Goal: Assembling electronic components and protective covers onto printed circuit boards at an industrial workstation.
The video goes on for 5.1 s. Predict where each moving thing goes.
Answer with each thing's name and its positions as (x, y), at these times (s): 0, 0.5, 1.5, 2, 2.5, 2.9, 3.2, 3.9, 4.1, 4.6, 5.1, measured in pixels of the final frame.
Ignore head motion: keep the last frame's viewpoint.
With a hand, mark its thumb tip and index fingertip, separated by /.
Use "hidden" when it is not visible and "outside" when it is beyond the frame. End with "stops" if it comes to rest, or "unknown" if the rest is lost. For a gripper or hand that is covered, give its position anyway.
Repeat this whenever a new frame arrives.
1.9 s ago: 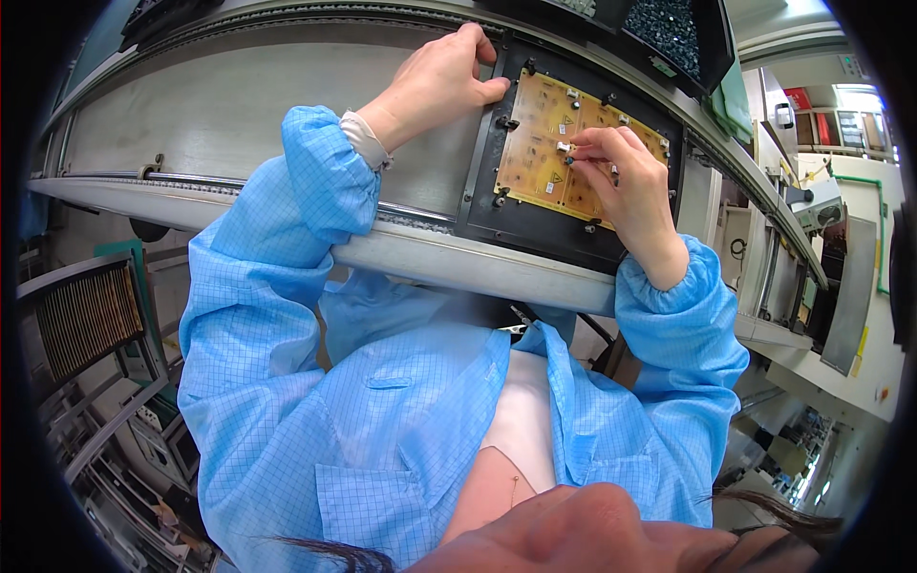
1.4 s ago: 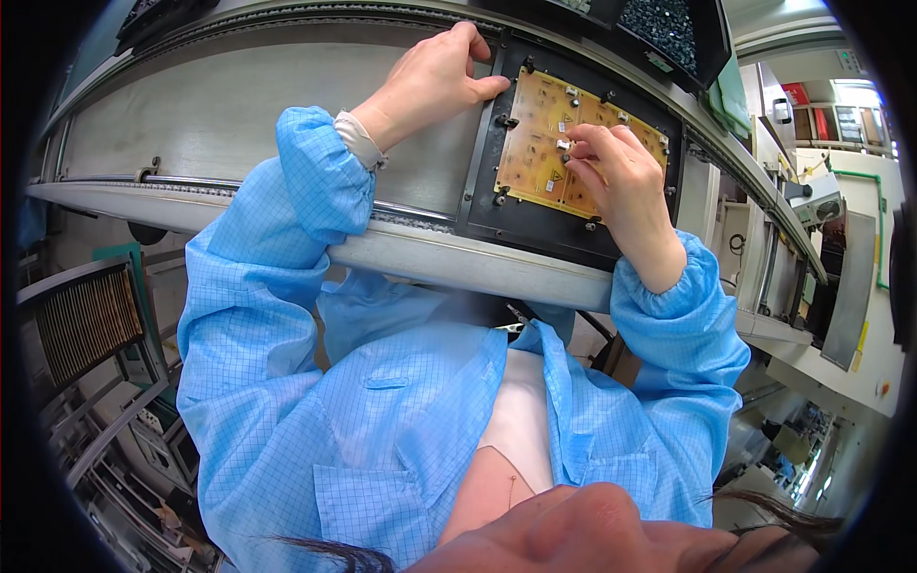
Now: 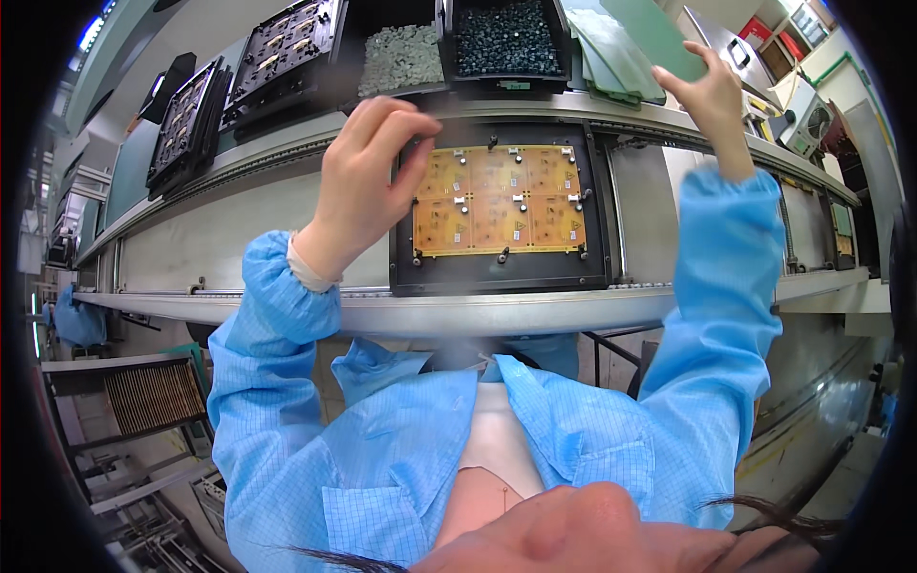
green cover plate: (656, 36) (562, 121) (422, 129) (460, 157) (524, 172) (524, 171) (525, 172) (518, 177) (527, 171) stops
left hand: (423, 143)/(431, 126) (501, 144)/(571, 62) (387, 189)/(403, 89) (415, 208)/(443, 138) (468, 207)/(503, 151) (468, 206)/(498, 146) (469, 203)/(502, 146) (466, 214)/(481, 138) (446, 241)/(458, 153) (461, 251)/(477, 159) (466, 254)/(482, 171)
right hand: (658, 72)/(688, 45) (582, 146)/(580, 76) (505, 134)/(506, 127) (511, 114)/(512, 107) (592, 154)/(592, 150) (585, 165)/(585, 160) unknown

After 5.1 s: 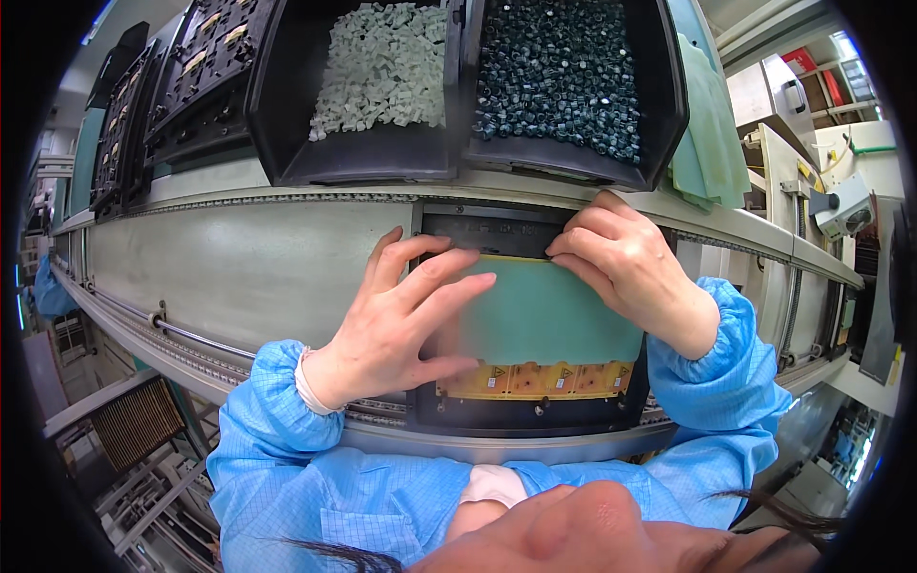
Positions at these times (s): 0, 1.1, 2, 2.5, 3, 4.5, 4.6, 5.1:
black carrier tray with circuit board: (533, 327) (533, 327) (613, 345) (680, 359) stops
left hand: (458, 357)/(489, 279) (419, 231)/(417, 213) (598, 279)/(608, 242) unknown
right hand: (568, 262)/(567, 252) (641, 313)/(641, 304) outside unknown

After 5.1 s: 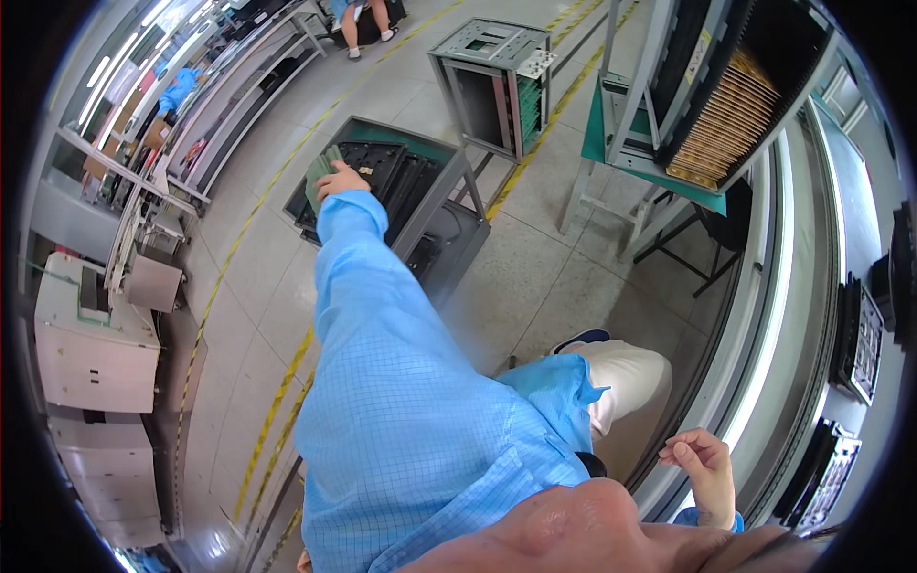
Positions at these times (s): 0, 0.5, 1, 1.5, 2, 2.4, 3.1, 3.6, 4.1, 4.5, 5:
stack of green cover plates: (324, 179) (324, 171) (717, 503) outside hidden hidden hidden hidden hidden hidden hidden
stack of black carrier trays: (365, 175) (365, 175) (366, 181) (366, 187) (367, 194) (358, 176) (365, 192) (365, 192) (355, 200) (369, 162) (526, 256)
left hand: (350, 181)/(325, 163) (309, 206)/(311, 180) (675, 546)/(747, 517) (706, 478)/(714, 490) (382, 234)/(368, 231) (311, 169)/(297, 178) (319, 160)/(336, 181) (323, 154)/(341, 179) (322, 160)/(332, 189) (314, 172)/(338, 188) (437, 197)/(469, 219)
right hand: (679, 443)/(672, 444) (646, 426)/(637, 419) (704, 542)/(720, 523) outside (787, 461)/(791, 447) (754, 381)/(771, 359) (383, 164)/(407, 188) (389, 167)/(417, 188) (377, 185)/(408, 190) (406, 175)/(449, 176) (599, 265)/(621, 276)

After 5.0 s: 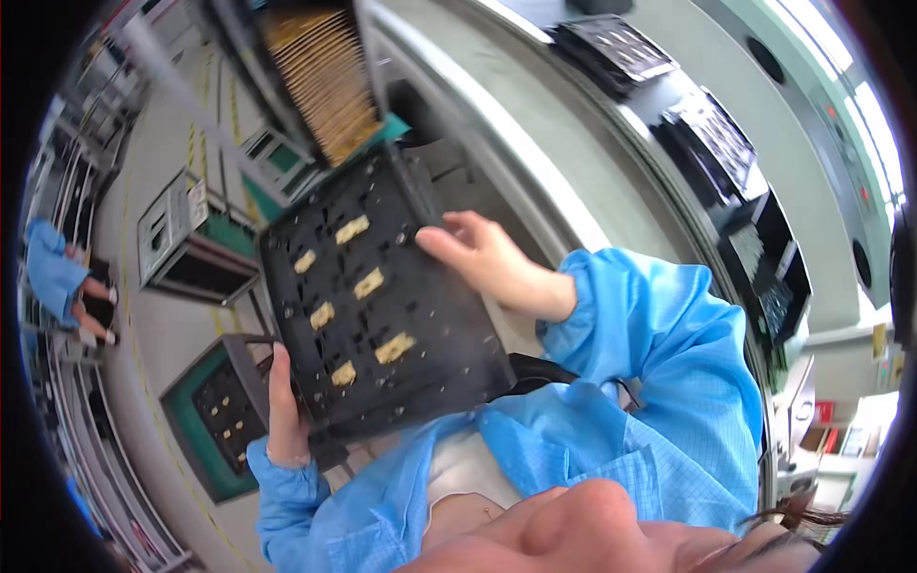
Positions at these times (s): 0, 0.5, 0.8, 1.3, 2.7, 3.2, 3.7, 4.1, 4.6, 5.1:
stack of black carrier trays: (375, 301) (560, 106) (559, 112) (577, 79) (657, 100) stops
black carrier tray: (229, 415) (229, 415) (229, 415) (229, 415) (202, 377) (538, 324) (639, 393) (674, 383) (653, 354) (622, 340)
left hand: (280, 341)/(316, 327) (481, 59)/(498, 78) (497, 89)/(492, 110) (184, 321)/(177, 324) (285, 488)/(284, 487) (260, 363)/(257, 357) (302, 339)/(299, 326) (613, 317)/(613, 325) (622, 277)/(618, 285) (593, 268)/(590, 274)
right hand: (429, 237)/(447, 226) (634, 103)/(616, 113) (616, 138)/(603, 153) (466, 94)/(483, 54) (238, 378)/(237, 361) (576, 376)/(569, 343) (660, 442)/(657, 415) (666, 441)/(665, 414) (672, 442)/(678, 421) (648, 426)/(661, 411)

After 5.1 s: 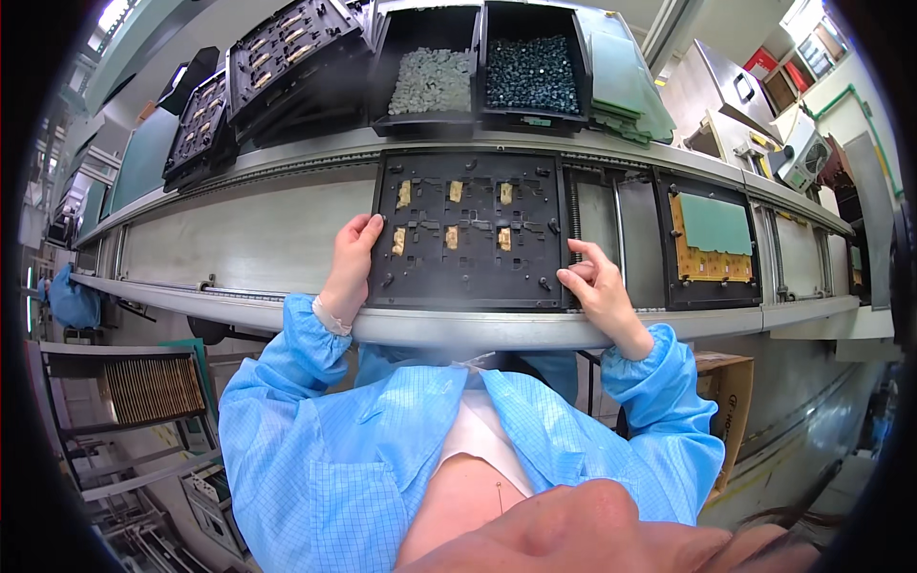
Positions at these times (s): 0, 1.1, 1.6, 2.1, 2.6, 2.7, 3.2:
black carrier tray: (467, 229) (445, 202) stops
yellow circuit board: hidden hidden (125, 372) (159, 307) (426, 218) (442, 236) (410, 225)
left hand: (377, 216)/(387, 217) (119, 340)/(102, 349) (125, 382)/(126, 381) (195, 356)/(184, 340) (434, 286)/(437, 233) (428, 207)/(432, 151) (406, 178)/(404, 169)
right hand: (561, 274)/(569, 245) (595, 194)/(592, 189) (571, 203)/(568, 196) (522, 224)/(516, 192) (501, 232)/(486, 209) (512, 216)/(492, 194) (527, 174)/(525, 160)

